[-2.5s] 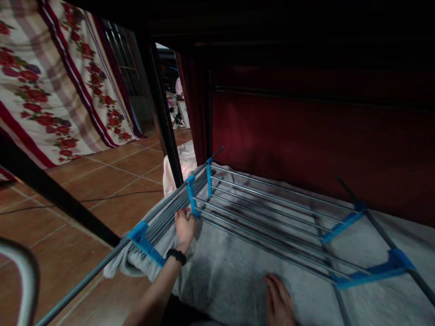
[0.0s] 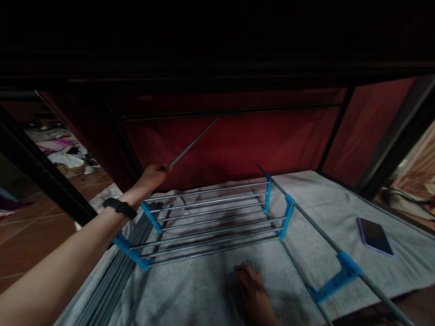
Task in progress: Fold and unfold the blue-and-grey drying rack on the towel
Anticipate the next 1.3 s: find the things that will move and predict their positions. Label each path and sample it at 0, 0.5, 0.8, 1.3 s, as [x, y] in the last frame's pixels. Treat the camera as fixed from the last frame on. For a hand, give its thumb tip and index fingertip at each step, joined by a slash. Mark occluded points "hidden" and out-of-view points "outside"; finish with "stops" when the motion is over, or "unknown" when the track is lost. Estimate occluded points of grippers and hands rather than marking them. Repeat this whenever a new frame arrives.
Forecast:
grey metal rod: [170, 167] [217, 218] [214, 249] [217, 263]
left hand: [182, 162]/[176, 169] [217, 219]/[214, 220] [208, 257]/[206, 254] [198, 277]/[205, 268]
right hand: [245, 283]/[234, 277] [245, 280]/[235, 273] [251, 259]/[247, 259] [275, 233]/[275, 230]

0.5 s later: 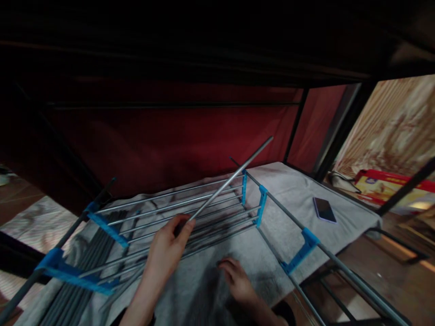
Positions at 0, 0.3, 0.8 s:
grey metal rod: [194, 218] [193, 251] [197, 265]
left hand: [194, 220]/[191, 222] [186, 262]/[184, 259] [177, 285]/[185, 274]
right hand: [227, 273]/[217, 270] [232, 252]/[228, 254] [253, 223]/[252, 221]

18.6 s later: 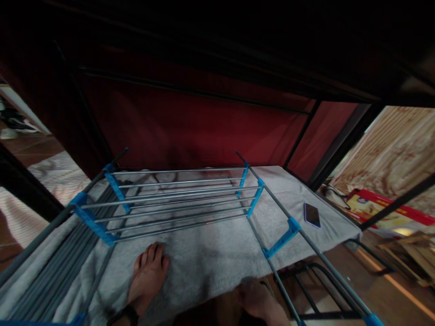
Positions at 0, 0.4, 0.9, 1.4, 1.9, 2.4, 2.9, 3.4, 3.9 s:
right hand: [240, 291]/[242, 297] [247, 287]/[244, 289] [255, 283]/[252, 280] [256, 291]/[249, 282] [245, 268]/[236, 259] [238, 260]/[232, 250] [238, 261]/[231, 250] [240, 254]/[233, 247] [244, 240]/[243, 231]

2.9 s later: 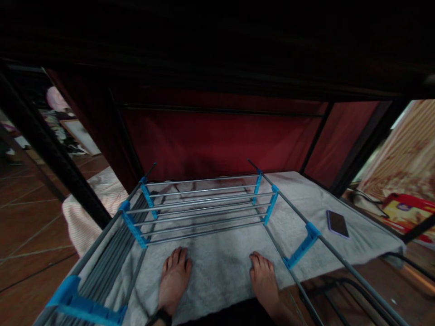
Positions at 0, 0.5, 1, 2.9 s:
left hand: [185, 263]/[186, 252] [187, 264]/[187, 252] [187, 262]/[185, 250] [148, 247]/[144, 241]
right hand: [257, 269]/[249, 258] [258, 262]/[251, 255] [262, 248]/[260, 239] unknown

